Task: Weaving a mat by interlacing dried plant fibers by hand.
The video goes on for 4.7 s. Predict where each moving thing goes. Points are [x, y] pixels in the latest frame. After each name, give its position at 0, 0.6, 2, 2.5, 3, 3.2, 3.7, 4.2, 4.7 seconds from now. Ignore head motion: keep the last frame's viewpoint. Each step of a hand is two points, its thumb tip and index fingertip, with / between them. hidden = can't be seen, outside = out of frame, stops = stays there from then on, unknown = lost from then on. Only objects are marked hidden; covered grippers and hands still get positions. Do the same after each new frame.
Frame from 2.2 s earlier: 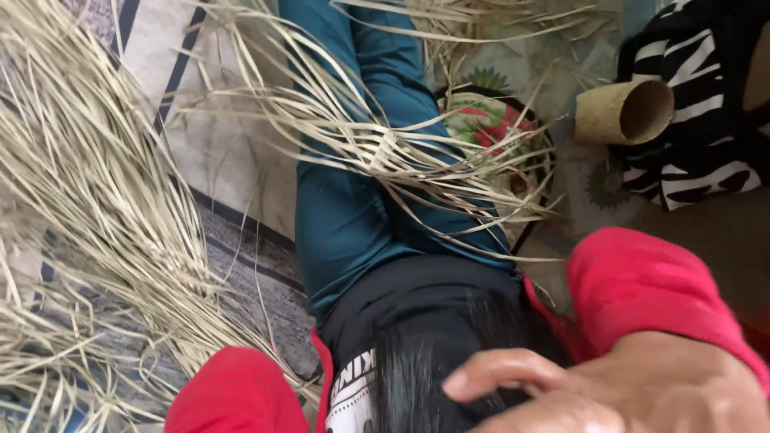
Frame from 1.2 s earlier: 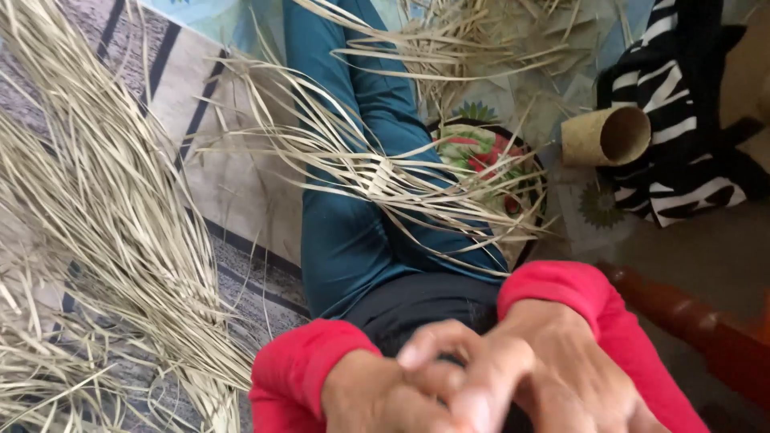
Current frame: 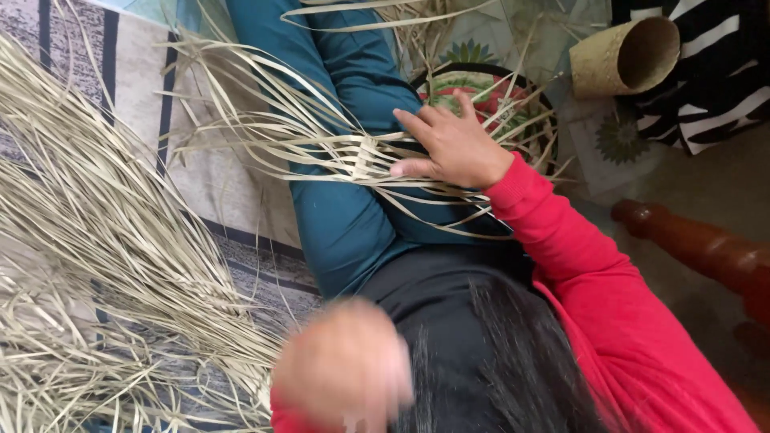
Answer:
partly woven fiber mat: [363, 158] [353, 159] [346, 146] [346, 146] [340, 160] [342, 160] [338, 162] [338, 156] [341, 155]
single dried fiber strip: hidden hidden [338, 96] [332, 141] [332, 154] [334, 154] [331, 156] [339, 148] [342, 148]
left hand: [354, 330]/[357, 335] [336, 116]/[279, 83] [327, 99]/[328, 78] [301, 148]/[272, 175] [328, 174]/[318, 166] [330, 171]/[325, 169] [329, 168]/[329, 171] [326, 164]/[334, 162] [325, 158]/[331, 161]
right hand: [392, 173]/[398, 112] [417, 196]/[405, 165] [347, 95]/[341, 92] [357, 128]/[358, 128] [341, 145]/[339, 141] [343, 145]/[342, 139] [333, 152]/[328, 144] [344, 175]/[348, 173] [350, 148]/[352, 151]

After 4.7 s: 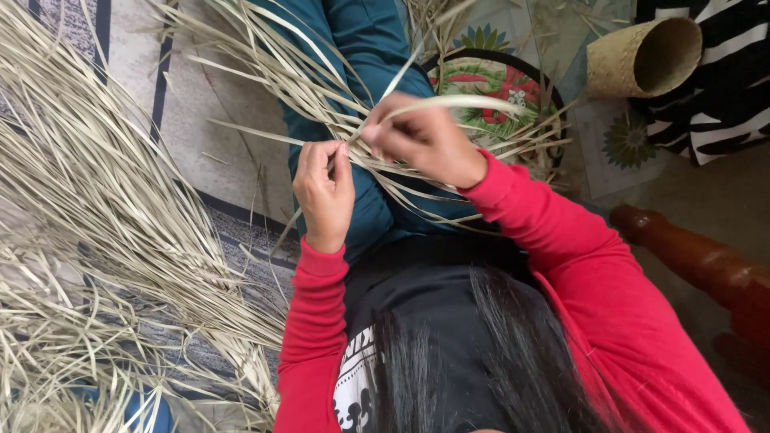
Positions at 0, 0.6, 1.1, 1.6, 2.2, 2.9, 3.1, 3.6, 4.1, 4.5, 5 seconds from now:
partly woven fiber mat: [357, 144] [359, 143] [365, 138] [368, 146] [373, 147] [379, 143] [384, 143] [388, 151] stops
single dried fiber strip: [357, 135] [360, 134] [367, 129] [363, 134] [367, 136] [377, 131] [379, 128] [382, 135] [373, 135] [374, 132] [380, 135]
left hand: [339, 144]/[345, 148] [343, 145]/[346, 149] [352, 144]/[360, 148] [358, 149]/[362, 144] [357, 144]/[354, 151] [372, 147]/[366, 140] [361, 142]/[368, 139] [371, 153]/[371, 140] [361, 144]/[362, 137] [368, 140]/[366, 139] [376, 140]/[371, 145]
right hand: [367, 137]/[369, 141] [366, 160]/[376, 164] [354, 157]/[356, 166] [347, 141]/[350, 135] [377, 156]/[387, 154] [371, 143]/[375, 150] [361, 144]/[370, 158] [360, 136]/[362, 131] [385, 171]/[396, 160] [393, 178]/[398, 168] [389, 157]/[396, 149]

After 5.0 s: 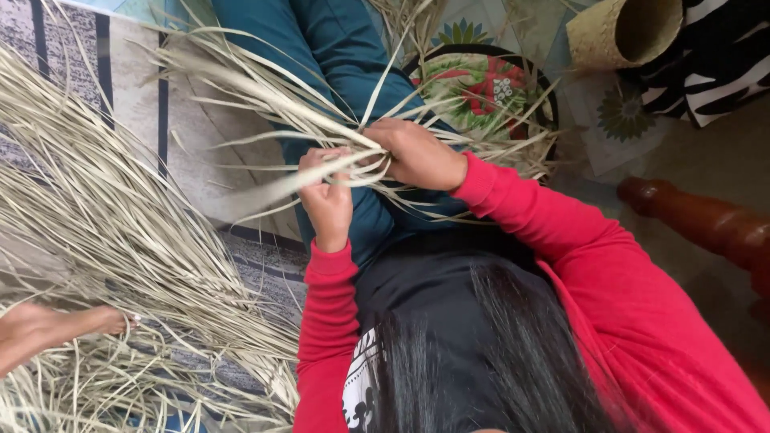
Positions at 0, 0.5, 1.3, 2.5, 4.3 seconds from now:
right hand: [365, 165]/[372, 156] [332, 153]/[334, 150] [373, 169]/[380, 162] [346, 162]/[352, 161] unknown

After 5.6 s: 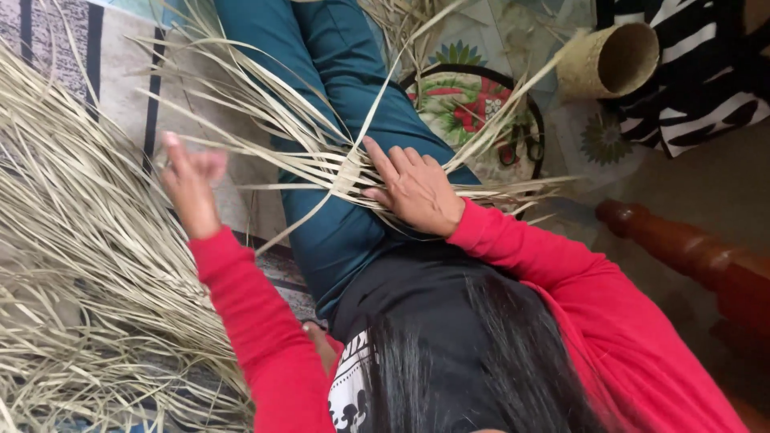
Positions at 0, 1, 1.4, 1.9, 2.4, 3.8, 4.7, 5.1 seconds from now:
left hand: [163, 136]/[209, 159] [312, 194]/[280, 153] [321, 221]/[320, 217] [347, 185]/[335, 189] [339, 183]/[328, 194] [338, 185]/[337, 171] [356, 171]/[348, 154] [363, 161]/[352, 153]
right hand: [367, 195]/[367, 138] [360, 208]/[368, 135] [359, 205]/[371, 131] [362, 205]/[369, 134] [363, 207]/[367, 136] [362, 200]/[352, 178] [364, 205]/[355, 166] [370, 204]/[367, 154]

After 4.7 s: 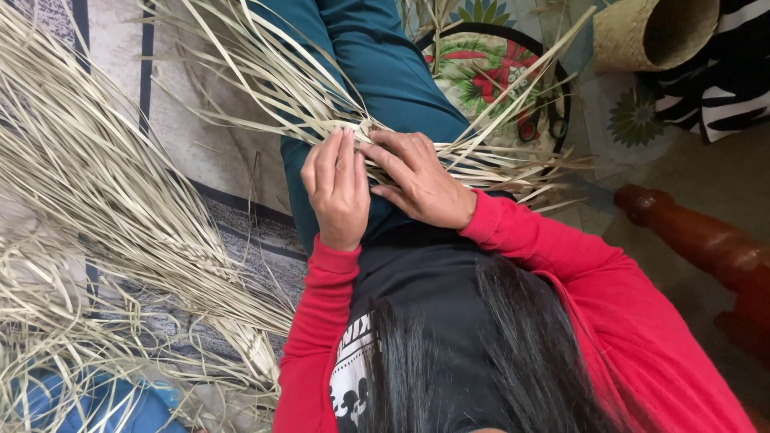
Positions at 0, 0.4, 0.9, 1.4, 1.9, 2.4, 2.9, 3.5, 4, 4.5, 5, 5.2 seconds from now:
partly woven fiber mat: [356, 142] [362, 142] [345, 142] [333, 172] [311, 145] [350, 117] [341, 126] [338, 125] [346, 121] [355, 129] [355, 134] [353, 137]
left hand: [361, 149]/[353, 129] [369, 137]/[358, 128] [327, 153]/[323, 150] [294, 192]/[273, 182] [205, 82]/[152, 74] [222, 128]/[173, 120] [328, 141]/[309, 130] [325, 141]/[310, 127] [333, 143]/[317, 126] [326, 53]/[319, 17] outside outside
right hand: [368, 186]/[361, 144] [374, 185]/[375, 131] [406, 175]/[402, 133] [395, 159]/[390, 158] [432, 165]/[409, 131] [472, 184]/[451, 140] [460, 231]/[423, 151] [377, 197]/[352, 124] [374, 173]/[364, 110] [382, 175]/[375, 123] [387, 197]/[379, 131] [389, 197]/[380, 134]

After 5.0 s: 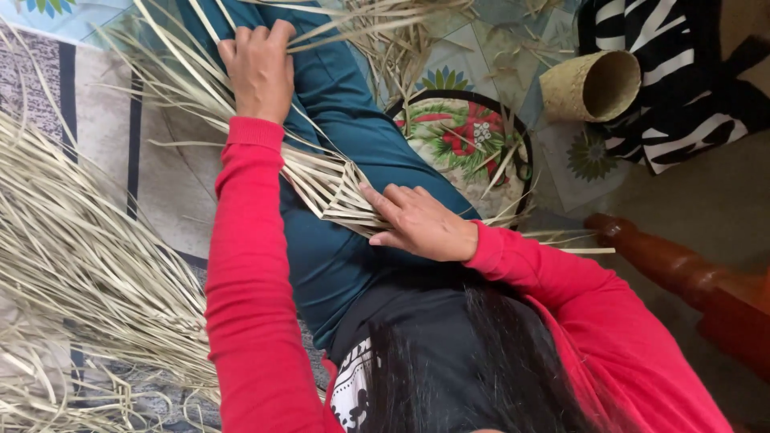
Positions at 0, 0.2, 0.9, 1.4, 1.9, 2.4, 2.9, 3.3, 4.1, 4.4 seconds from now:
partly woven fiber mat: [340, 189] [339, 191] [337, 186] [341, 190] [349, 191] [325, 192] [321, 201] [327, 192] [335, 194] [336, 192]
single dried fiber strip: hidden hidden hidden hidden hidden [278, 70] [315, 203] [319, 193] [331, 193] [334, 192]
left hand: [281, 49]/[289, 34] [279, 59]/[292, 33] [294, 92]/[316, 43] [380, 254]/[340, 192] [378, 192]/[336, 158] [305, 166]/[230, 137] [303, 247]/[286, 233] [312, 212]/[312, 197] [334, 207]/[325, 208] [334, 207]/[328, 198]
right hand: [373, 240]/[361, 184] [375, 240]/[362, 186] [372, 243]/[371, 164] [378, 226]/[379, 228] [339, 98]/[343, 77] [298, 94]/[288, 91] [329, 190]/[325, 189] [331, 179]/[331, 178] [338, 186]/[333, 184] [340, 183]/[338, 178]

